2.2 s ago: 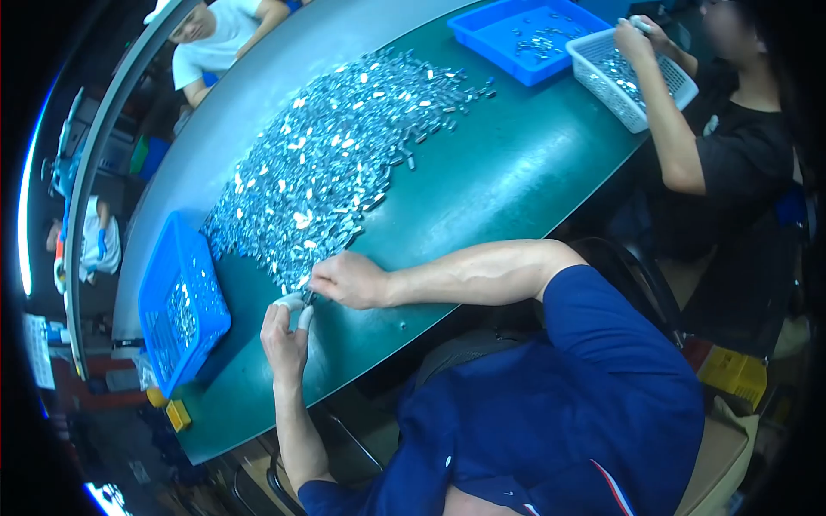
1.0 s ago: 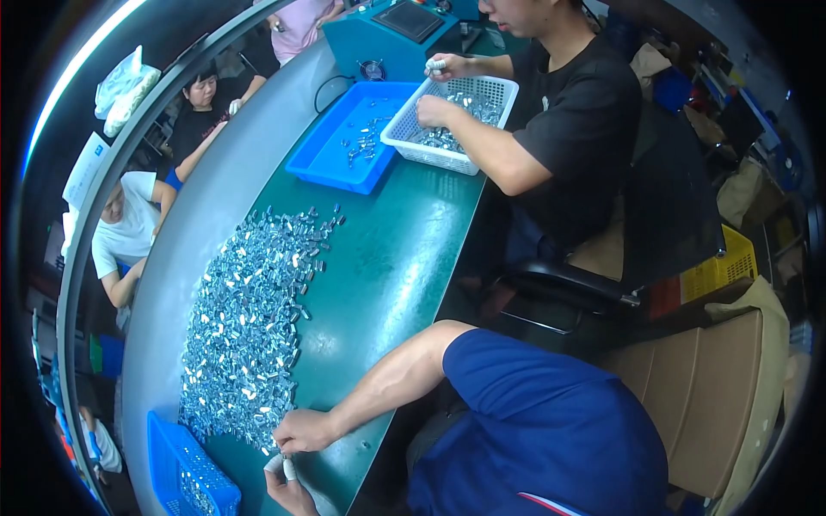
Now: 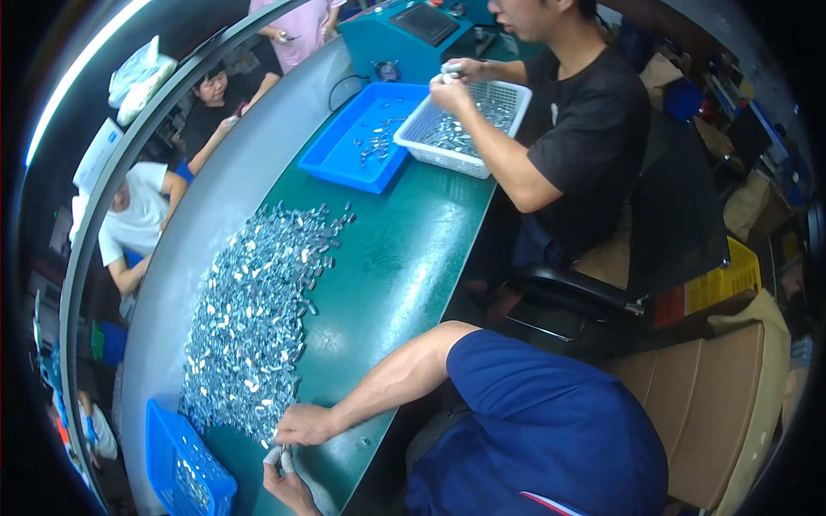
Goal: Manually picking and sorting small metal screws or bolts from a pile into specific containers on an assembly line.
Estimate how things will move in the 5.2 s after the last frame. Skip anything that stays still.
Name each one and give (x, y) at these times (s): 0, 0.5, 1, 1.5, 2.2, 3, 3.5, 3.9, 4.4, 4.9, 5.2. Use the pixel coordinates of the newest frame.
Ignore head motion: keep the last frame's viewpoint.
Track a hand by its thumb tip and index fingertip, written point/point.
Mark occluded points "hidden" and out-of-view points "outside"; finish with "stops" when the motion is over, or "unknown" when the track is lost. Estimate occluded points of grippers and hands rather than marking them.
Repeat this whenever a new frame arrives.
thin metal rod: (283, 448) (279, 432) (286, 434) (287, 427) (304, 437) (269, 423) (274, 427) (271, 421) (276, 425) (285, 432) (290, 434)
small silver metal sleeve: hidden hidden (248, 428) (283, 436) (300, 440) hidden hidden hidden hidden hidden hidden
small silver metal sleeve: hidden hidden hidden hidden hidden hidden (246, 418) (255, 431) (272, 435) (285, 437) (290, 435)
left hand: (284, 452)/(282, 450) (185, 481)/(174, 476) (251, 433)/(244, 431) (288, 438)/(276, 436) (307, 448)/(294, 443) (250, 458)/(242, 456) (247, 427)/(236, 418) (253, 438)/(248, 432) (272, 438)/(264, 429) (289, 443)/(281, 435) (292, 439)/(286, 433)
right hand: (282, 440)/(294, 442) (277, 422)/(296, 427) (284, 421)/(302, 424) (291, 416)/(296, 415) (304, 433)/(309, 431) (280, 413)/(286, 415) (281, 418)/(287, 417) (279, 411)/(286, 412) (282, 417)/(286, 416) (283, 425)/(298, 425) (285, 429)/(307, 431)

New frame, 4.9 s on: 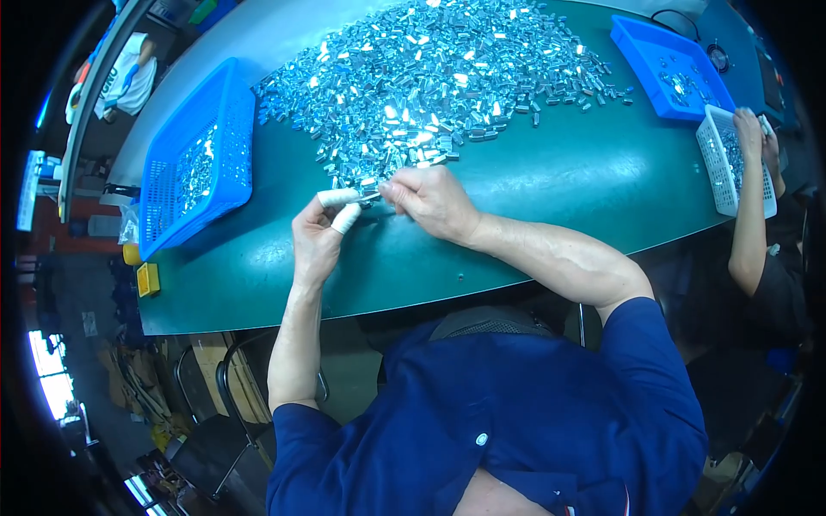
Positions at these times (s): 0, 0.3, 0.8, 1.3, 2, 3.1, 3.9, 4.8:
thin metal rod: (372, 196) (373, 203) (373, 184) (365, 184) (362, 189) (367, 192) (372, 186) (370, 172)
small silver metal sleeve: (360, 200) (367, 203) (312, 198) hidden hidden hidden hidden hidden
small silver metal sleeve: hidden hidden hidden (316, 160) (324, 173) (356, 195) (332, 205) hidden
left hand: (358, 209)/(356, 195) (365, 209)/(363, 197) (307, 203)/(303, 193) (305, 168)/(304, 151) (318, 181)/(318, 168) (357, 205)/(351, 193) (326, 210)/(322, 199) (332, 184)/(328, 174)
right hand: (381, 189)/(391, 202) (377, 193)/(393, 215) (385, 179)/(391, 192) (383, 177)/(390, 192) (380, 183)/(388, 197) (376, 191)/(381, 198) (383, 175)/(394, 202) (392, 166)/(394, 179)

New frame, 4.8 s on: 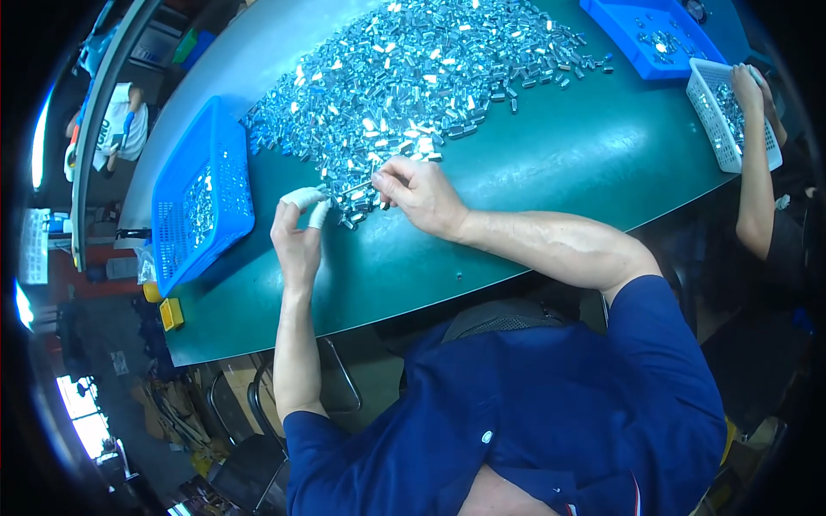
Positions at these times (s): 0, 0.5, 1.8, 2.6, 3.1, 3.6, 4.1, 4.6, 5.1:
thin metal rod: (356, 187) (361, 199) (358, 195) (366, 205) (357, 202) (363, 192) (355, 212) stops
small silver metal sleeve: (327, 196) (347, 205) (285, 214) hidden hidden hidden hidden hidden hidden
small silver metal sleeve: hidden hidden hidden (325, 201) (341, 210) (344, 202) (345, 215) stops
left hand: (325, 204)/(319, 195) (347, 216)/(340, 207) (281, 223)/(271, 217) (323, 216)/(316, 202) (333, 214)/(329, 202) (334, 216)/(328, 201) (345, 222)/(345, 214) (344, 221)/(346, 212) (362, 222)/(362, 212)
right hand: (375, 178)/(382, 190) (370, 187)/(383, 210) (369, 180)/(384, 202) (377, 190)/(390, 208) (371, 192)/(378, 197) (371, 183)/(376, 185) (352, 201)/(370, 205) (356, 211)/(362, 206) (370, 206)/(381, 210)

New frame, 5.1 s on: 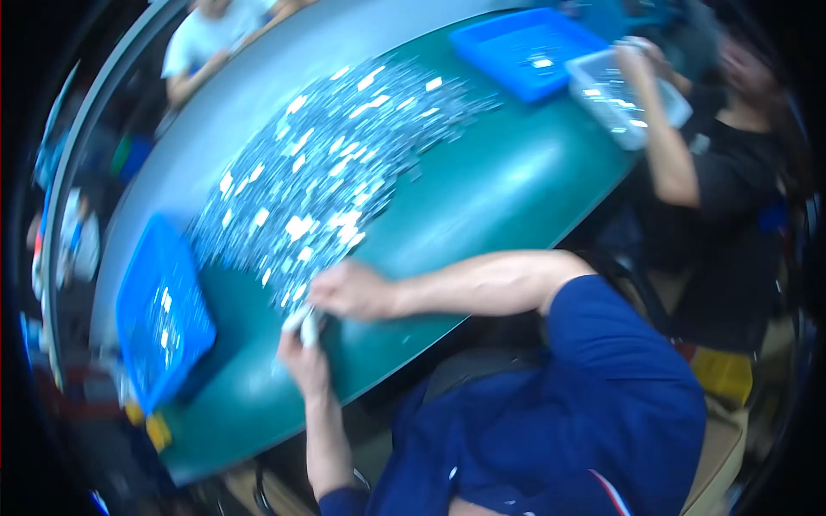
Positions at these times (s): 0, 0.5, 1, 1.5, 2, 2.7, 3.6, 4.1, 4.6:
thin metal rod: (303, 307) (306, 304) (306, 297) (297, 302) (303, 299) (311, 308) (299, 291) (303, 307) (309, 314)
small silver metal sleeve: hidden hidden hidden (280, 308) (293, 311) (310, 314) hidden hidden hidden
small silver metal sleeve: hidden hidden hidden hidden hidden hidden (282, 311) (296, 316) (307, 317)
left hand: (311, 316)/(309, 307) (286, 333)/(278, 325) (247, 313)/(239, 294) (276, 315)/(269, 302) (288, 319)/(283, 311) (313, 317)/(305, 310) (282, 319)/(271, 309) (292, 324)/(286, 310) (304, 322)/(298, 313)
right hand: (313, 301)/(325, 302) (309, 283)/(329, 299) (309, 273)/(326, 291) (307, 288)/(318, 296) (309, 284)/(316, 288) (307, 296)/(326, 306) (311, 271)/(318, 282) (308, 292)/(315, 295) (309, 304)/(327, 315)

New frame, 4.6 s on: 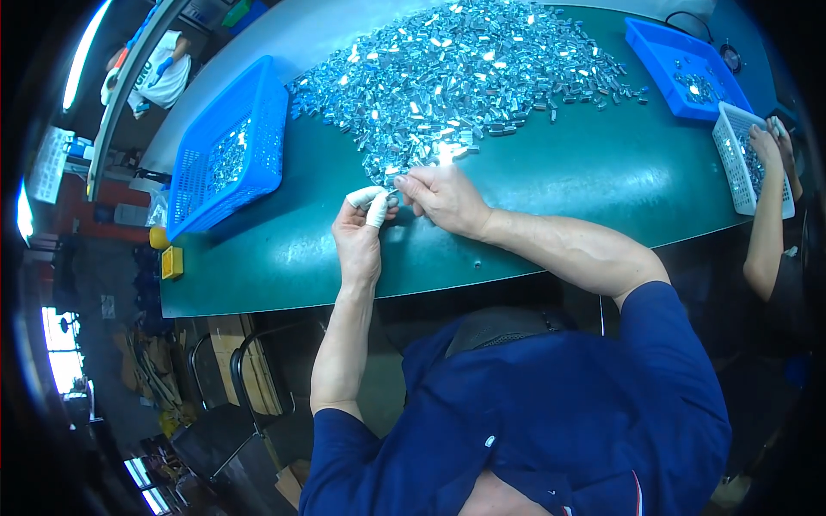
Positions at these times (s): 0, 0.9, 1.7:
small silver metal sleeve: (387, 196) (241, 173) hidden
left hand: (383, 199)/(380, 189) (253, 176)/(240, 166) (334, 240)/(325, 229)
right hand: (399, 182)/(410, 202) (406, 186)/(406, 182) (351, 181)/(351, 175)

